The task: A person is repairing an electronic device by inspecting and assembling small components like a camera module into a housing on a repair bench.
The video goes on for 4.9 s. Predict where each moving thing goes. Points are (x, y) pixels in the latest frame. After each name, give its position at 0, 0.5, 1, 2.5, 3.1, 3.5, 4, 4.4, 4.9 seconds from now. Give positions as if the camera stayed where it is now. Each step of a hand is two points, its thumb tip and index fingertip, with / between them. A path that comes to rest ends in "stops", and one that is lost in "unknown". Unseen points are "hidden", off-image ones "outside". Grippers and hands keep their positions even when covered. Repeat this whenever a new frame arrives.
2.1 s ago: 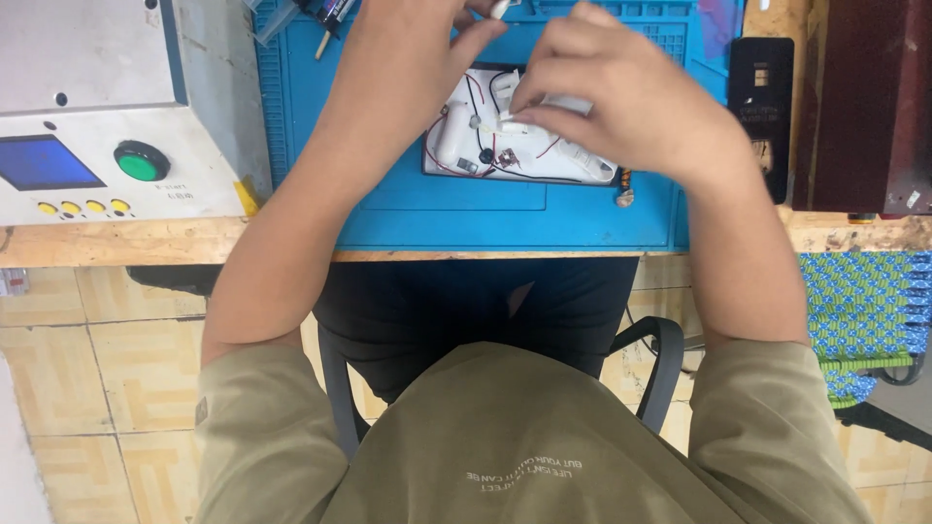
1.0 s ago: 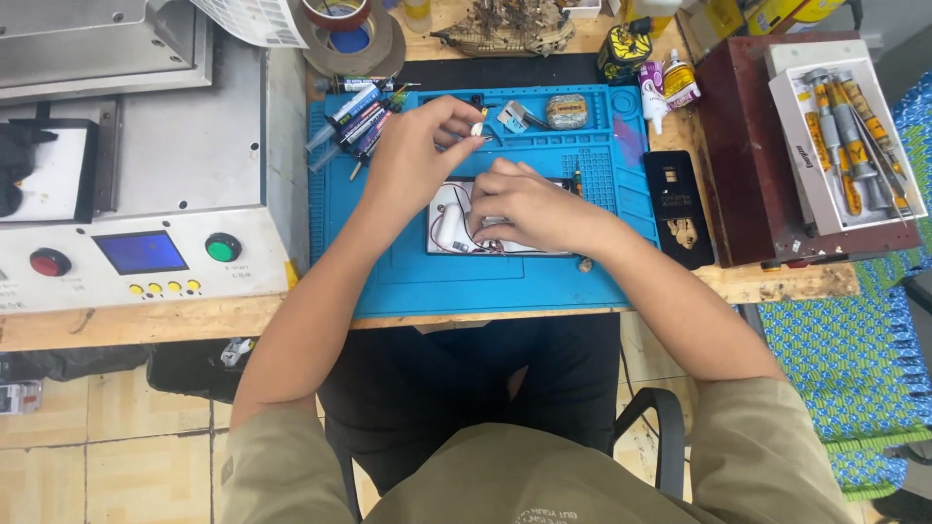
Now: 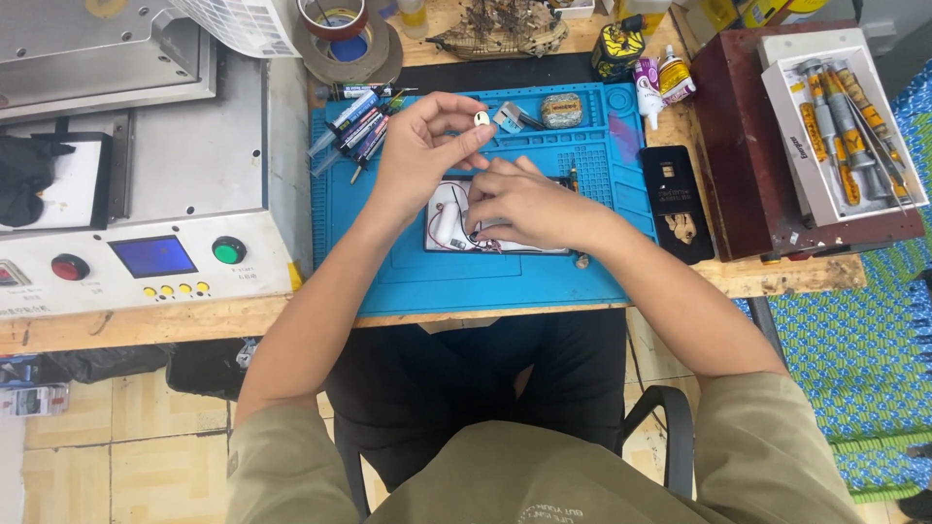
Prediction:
white earbud front shell: (482, 119) (479, 116) (478, 115) (496, 129) (505, 134) (509, 135) (508, 137) (495, 137) (492, 140)
small round black speaker driver: hidden hidden hidden (515, 126) (507, 134) (512, 135) (509, 139) (495, 139) hidden
left hand: (491, 131)/(485, 112) (488, 128)/(481, 108) (486, 125)/(481, 109) (503, 143)/(500, 116) (505, 151)/(509, 118) (507, 151)/(516, 119) (501, 146)/(514, 126) (488, 143)/(502, 126) (484, 139)/(503, 128)
right hand: (479, 241)/(473, 234) (479, 242)/(479, 235) (475, 239)/(479, 237) (520, 126)/(520, 117) (508, 133)/(524, 117) (511, 133)/(524, 107) (507, 143)/(506, 118) (500, 146)/(494, 117) (498, 145)/(493, 120)

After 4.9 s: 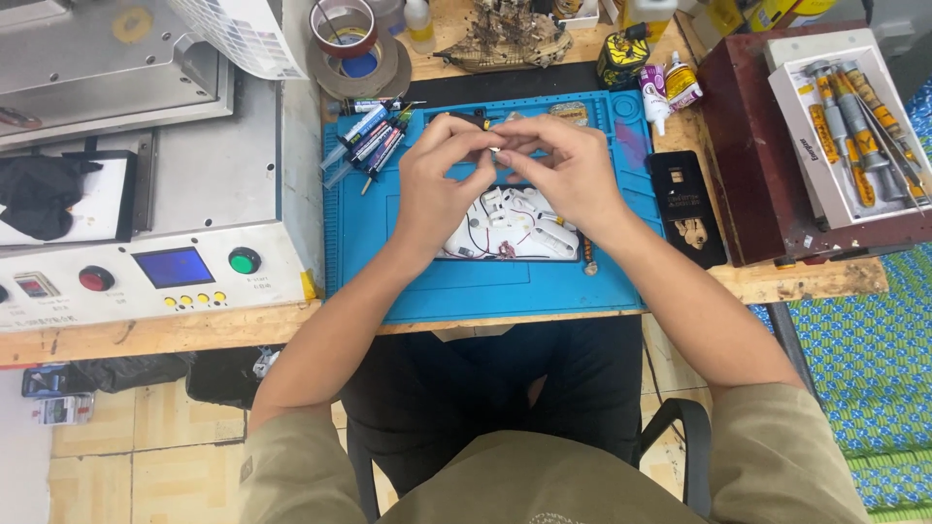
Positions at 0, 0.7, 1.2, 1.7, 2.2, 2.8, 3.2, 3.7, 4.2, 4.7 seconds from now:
white earbud front shell: (495, 150) (503, 147) (509, 146) (517, 162) (519, 171) (516, 159) stops
small round black speaker driver: hidden hidden (512, 146) (516, 164) (519, 171) (513, 159) (512, 164) (515, 164) (513, 165) hidden
left hand: (487, 149)/(505, 138) (487, 146)/(509, 134) (512, 159)/(518, 124) (522, 172)/(518, 150) (519, 173)/(517, 156) (514, 169)/(510, 159) (517, 172)/(507, 162) (518, 174)/(509, 164) (516, 176)/(506, 154) (510, 167)/(509, 155)
right hand: (501, 154)/(496, 130) (503, 151)/(499, 123) (513, 146)/(505, 115) (518, 160)/(503, 130) (517, 171)/(512, 140) (517, 154)/(514, 146) (520, 155)/(513, 149) (522, 152)/(515, 151) (522, 153)/(516, 151) (517, 147)/(510, 148)

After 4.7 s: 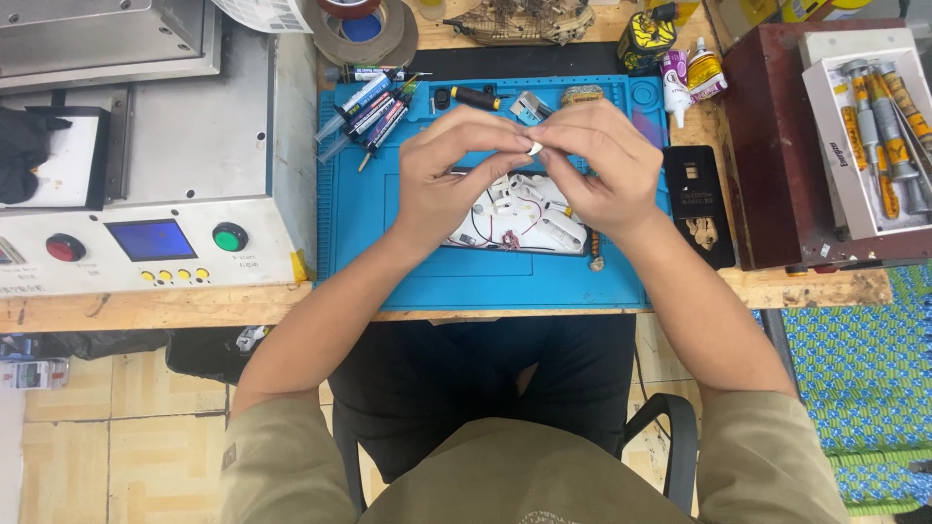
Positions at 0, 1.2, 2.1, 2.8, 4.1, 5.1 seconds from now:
white earbud front shell: (534, 148) (529, 134) (523, 122) (522, 118) (506, 138) (525, 151)
left hand: (528, 155)/(529, 143) (519, 140)/(519, 134) (513, 132)/(510, 121) (513, 128)/(511, 116) (509, 139)/(512, 136) (512, 139)/(526, 136)
right hand: (537, 134)/(530, 135) (533, 139)/(527, 126) (533, 126)/(521, 116) (530, 123)/(520, 114) (516, 135)/(517, 140) (532, 150)/(534, 136)

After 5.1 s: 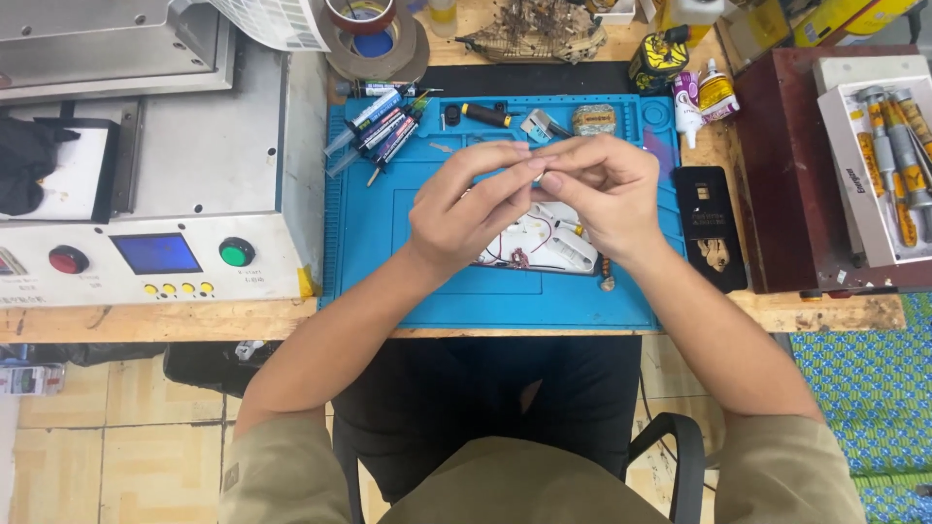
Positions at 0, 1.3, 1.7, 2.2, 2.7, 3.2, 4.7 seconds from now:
white earbud front shell: (539, 175) (541, 189) (539, 182) (545, 152) (519, 127) (511, 123) (522, 132)
small round black speaker driver: hidden (541, 189) (539, 182) (547, 152) (519, 127) (511, 123) (524, 132)
left hand: (526, 164)/(543, 163) (540, 190)/(536, 178) (537, 182)/(539, 170) (537, 164)/(547, 136) (518, 143)/(518, 120) (513, 141)/(506, 109) (526, 151)/(523, 121)
right hand: (544, 172)/(547, 159) (544, 195)/(551, 178) (544, 184)/(547, 173) (552, 140)/(555, 139) (560, 153)/(554, 154) (539, 211)/(525, 201) (541, 210)/(534, 198)

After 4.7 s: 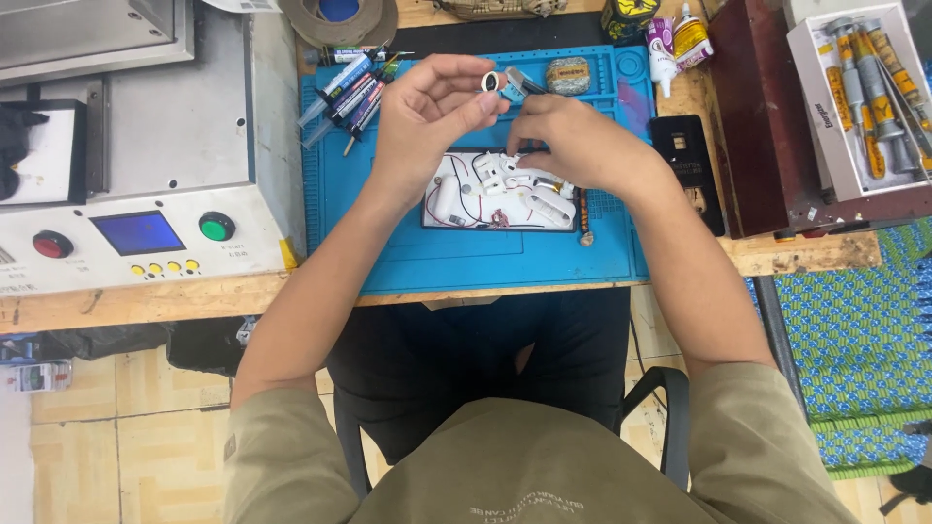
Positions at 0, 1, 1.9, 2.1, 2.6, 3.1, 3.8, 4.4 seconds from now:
white earbud front shell: (489, 82) (493, 91) (500, 99) stops
white earbud body with stem: (511, 163) (526, 134) (523, 101) (518, 104) (512, 103) (509, 101) stops
left hand: (494, 101)/(490, 71) (497, 107)/(495, 78) (501, 114)/(500, 82) (501, 112)/(500, 80) (504, 117)/(504, 88) (505, 116)/(498, 85) stops
right hand: (520, 167)/(513, 155) (527, 129)/(516, 124) (522, 102)/(512, 81) (517, 110)/(513, 75) (514, 114)/(512, 88) (513, 107)/(514, 96) stops

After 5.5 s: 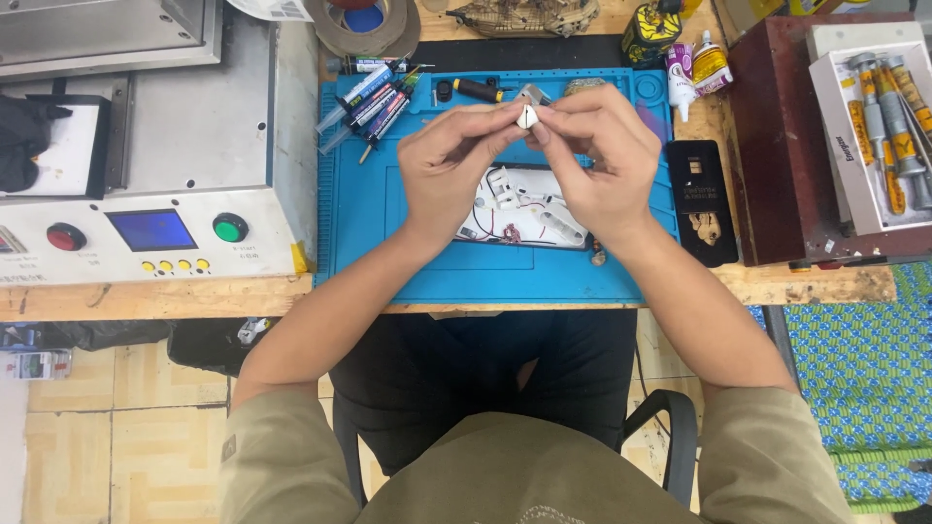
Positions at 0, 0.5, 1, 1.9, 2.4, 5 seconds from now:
white earbud front shell: (524, 118) (522, 120) (527, 112) (501, 136) (489, 155) hidden
white earbud body with stem: (532, 118) (528, 120) (533, 111) (503, 147) (494, 166) hidden
left hand: (521, 133)/(516, 113) (519, 135)/(518, 116) (525, 129)/(524, 103) (496, 144)/(495, 131) (487, 161)/(483, 150) (574, 186)/(560, 175)
right hand: (535, 123)/(539, 114) (532, 124)/(535, 118) (537, 121)/(537, 109) (552, 176)/(549, 171) (546, 181)/(546, 174) unknown

